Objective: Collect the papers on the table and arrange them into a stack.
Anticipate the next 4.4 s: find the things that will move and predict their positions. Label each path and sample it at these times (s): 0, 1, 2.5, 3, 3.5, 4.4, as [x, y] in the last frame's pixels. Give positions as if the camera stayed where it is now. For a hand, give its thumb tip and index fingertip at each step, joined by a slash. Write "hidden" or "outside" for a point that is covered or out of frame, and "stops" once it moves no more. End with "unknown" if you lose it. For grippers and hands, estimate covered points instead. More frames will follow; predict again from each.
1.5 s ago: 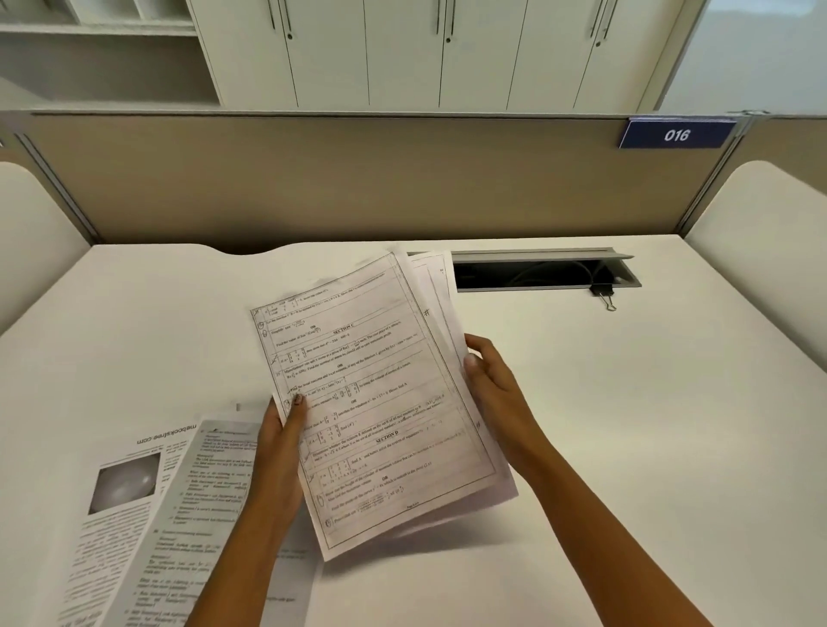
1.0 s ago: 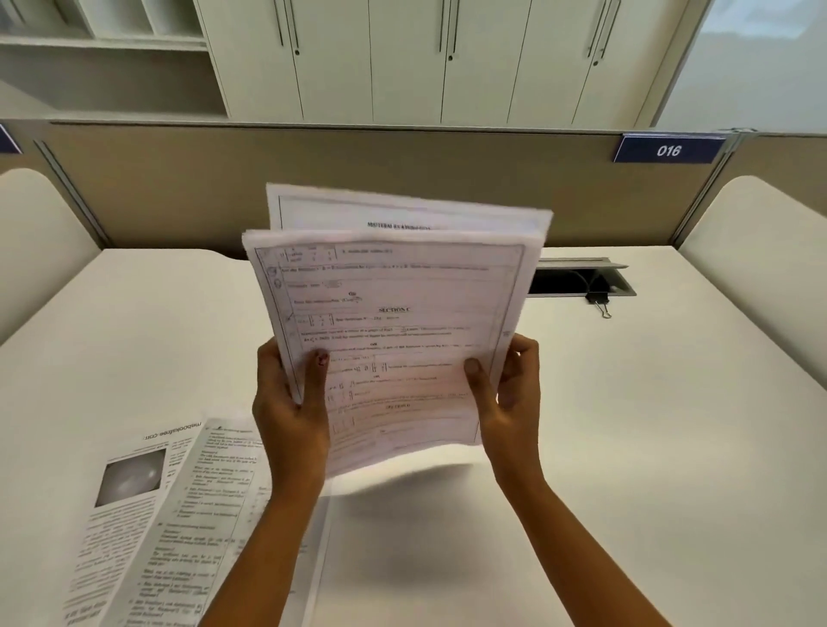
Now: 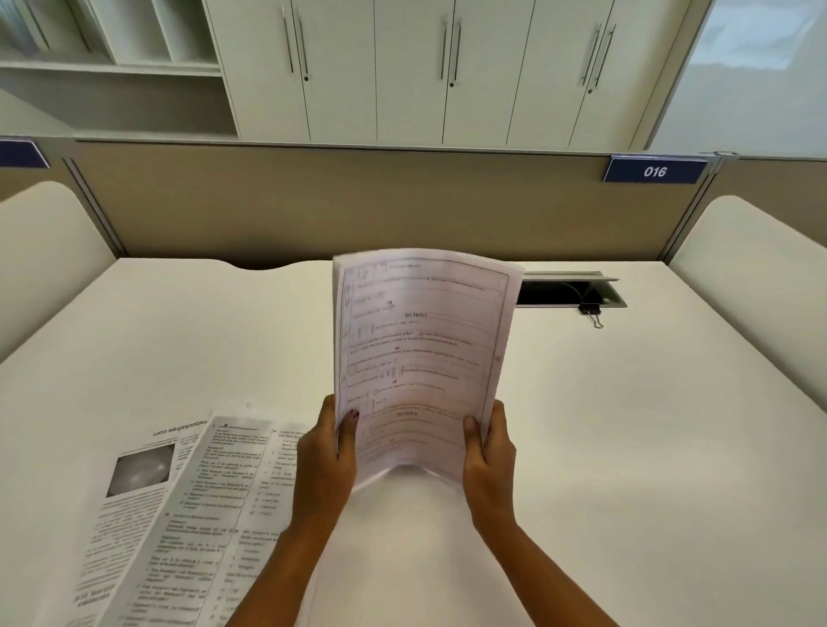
stack of printed math papers: [416, 365] [262, 403] [218, 416] [188, 438] [228, 424] [219, 421]
two-column printed sheet: [220, 520] [212, 613] [406, 473] [426, 375] [391, 379] [358, 476]
left hand: [360, 407]/[349, 395] [213, 460]/[218, 442] [201, 473]/[213, 459] [160, 486]/[160, 465] [179, 465]/[182, 449] [184, 473]/[193, 454]
right hand: [470, 419]/[466, 402] [231, 598]/[218, 524] [443, 473]/[476, 444] [483, 378]/[482, 382] [449, 365]/[450, 365] [398, 436]/[410, 432]

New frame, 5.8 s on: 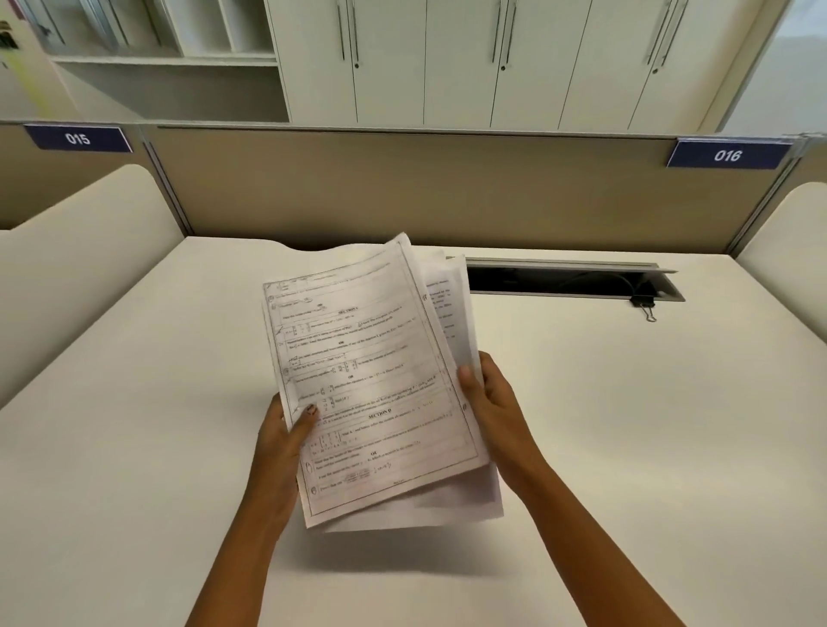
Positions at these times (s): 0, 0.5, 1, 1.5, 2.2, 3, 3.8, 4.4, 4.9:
stack of printed math papers: [375, 385] [404, 369] [407, 371] [396, 340] [480, 346] [471, 378] [469, 364] [491, 360] [492, 362]
left hand: [315, 405]/[310, 383] [325, 359]/[319, 347] [330, 378]/[331, 365] [344, 369]/[334, 363] [354, 354]/[344, 343] [373, 381]/[366, 373] [422, 290]/[414, 282] [410, 353]/[413, 362] [407, 380]/[417, 373]
right hand: [460, 366]/[449, 365] [471, 373]/[486, 350] [481, 384]/[482, 374] [481, 408]/[483, 393] [581, 375]/[580, 374] [555, 429]/[559, 407] [525, 337]/[518, 316] [537, 378]/[553, 361] [543, 403]/[558, 384]

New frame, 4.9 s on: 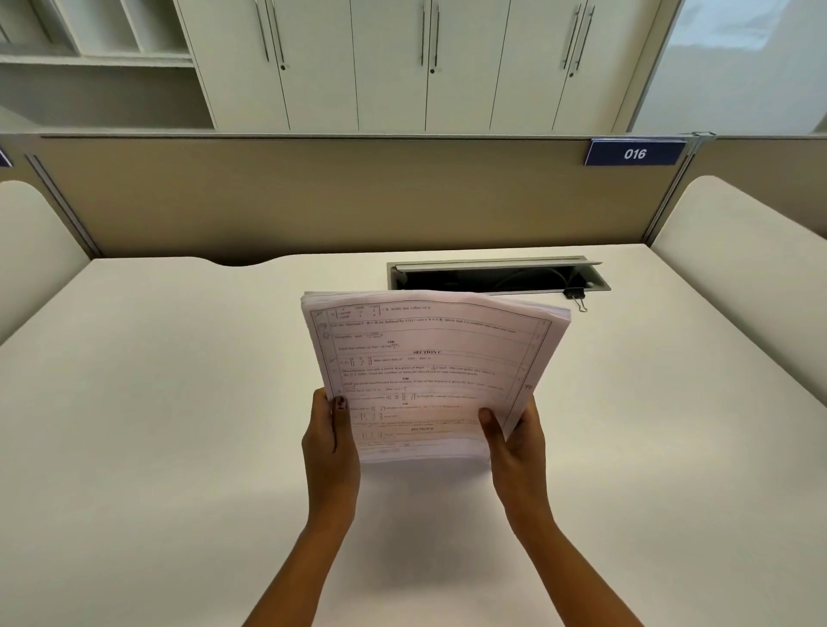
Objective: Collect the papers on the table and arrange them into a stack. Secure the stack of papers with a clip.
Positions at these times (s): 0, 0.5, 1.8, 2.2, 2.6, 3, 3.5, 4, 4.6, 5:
stack of printed math papers: [429, 375] [429, 372] [417, 404] [417, 417] [420, 434] [416, 450] stops
black binder clip: [575, 295] [575, 295] [575, 295] [575, 295] [575, 295] [575, 295] [575, 295] [575, 295] [570, 294] [549, 303]
left hand: [344, 402]/[355, 393] [343, 402]/[356, 389] [355, 388]/[353, 377] [358, 400]/[354, 389] [366, 414]/[363, 407] [367, 422]/[359, 415] [430, 382]/[408, 348] [530, 375]/[516, 338] [537, 361]/[520, 341] [511, 331]/[519, 327]
right hand: [485, 408]/[497, 388] [485, 407]/[494, 387] [479, 422]/[476, 399] [478, 424]/[483, 404] [479, 441]/[487, 417] [480, 450]/[492, 421] [533, 382]/[537, 352] [577, 317]/[586, 287] [574, 298]/[574, 292] [550, 301]/[547, 297]

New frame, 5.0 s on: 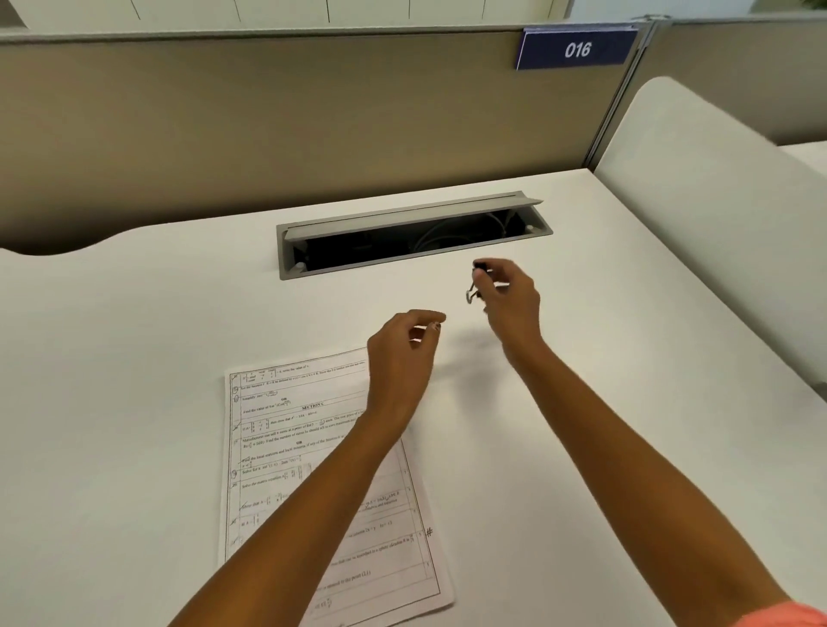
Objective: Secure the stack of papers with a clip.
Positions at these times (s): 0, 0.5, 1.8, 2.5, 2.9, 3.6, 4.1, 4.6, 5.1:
black binder clip: [479, 277] [407, 375] [262, 565] [240, 510] [216, 448] [251, 379] [253, 390] [253, 391] [262, 383]
left hand: [431, 323]/[442, 315] [385, 399]/[388, 388] [274, 493]/[284, 464] [252, 486]/[253, 452] [229, 434]/[234, 412] [268, 422]/[195, 377] [245, 402]/[200, 378] [232, 374]/[239, 376] [244, 373]/[237, 367]
right hand: [480, 270]/[477, 264] [416, 350]/[411, 338] [319, 520]/[299, 530] [274, 479]/[294, 429] [246, 438]/[252, 395] [274, 393]/[275, 357] [276, 401]/[275, 366] [281, 403]/[275, 371] [288, 394]/[286, 360]

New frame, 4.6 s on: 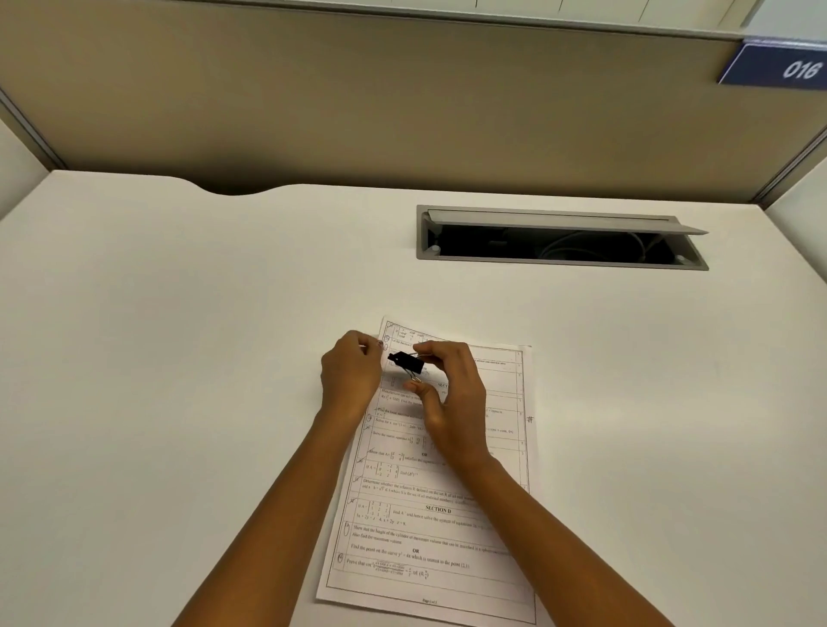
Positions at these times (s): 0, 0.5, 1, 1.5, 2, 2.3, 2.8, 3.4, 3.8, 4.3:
stack of printed math papers: [437, 465] [437, 466] [442, 466] [438, 461] [439, 456] [442, 430] [435, 409] [400, 360] [359, 273] [354, 241]
black binder clip: [407, 362] [417, 356] [408, 321] [399, 327] [395, 321] [375, 296] [354, 262] [323, 204] [303, 143] [315, 156]
left hand: [374, 339]/[374, 342] [383, 340]/[374, 333] [382, 345]/[370, 332] [378, 345]/[363, 330] [372, 342]/[362, 328] [354, 322]/[345, 306] [323, 301]/[340, 295] [320, 357]/[327, 346] [296, 263]/[302, 270] [308, 232]/[302, 234]
right hand: [416, 378]/[420, 347] [424, 372]/[432, 339] [431, 321]/[424, 305] [408, 320]/[400, 303] [444, 314]/[478, 265] [496, 360]/[535, 330] [514, 380]/[507, 363] [481, 375]/[486, 345] [429, 290]/[438, 266] [409, 256]/[420, 236]

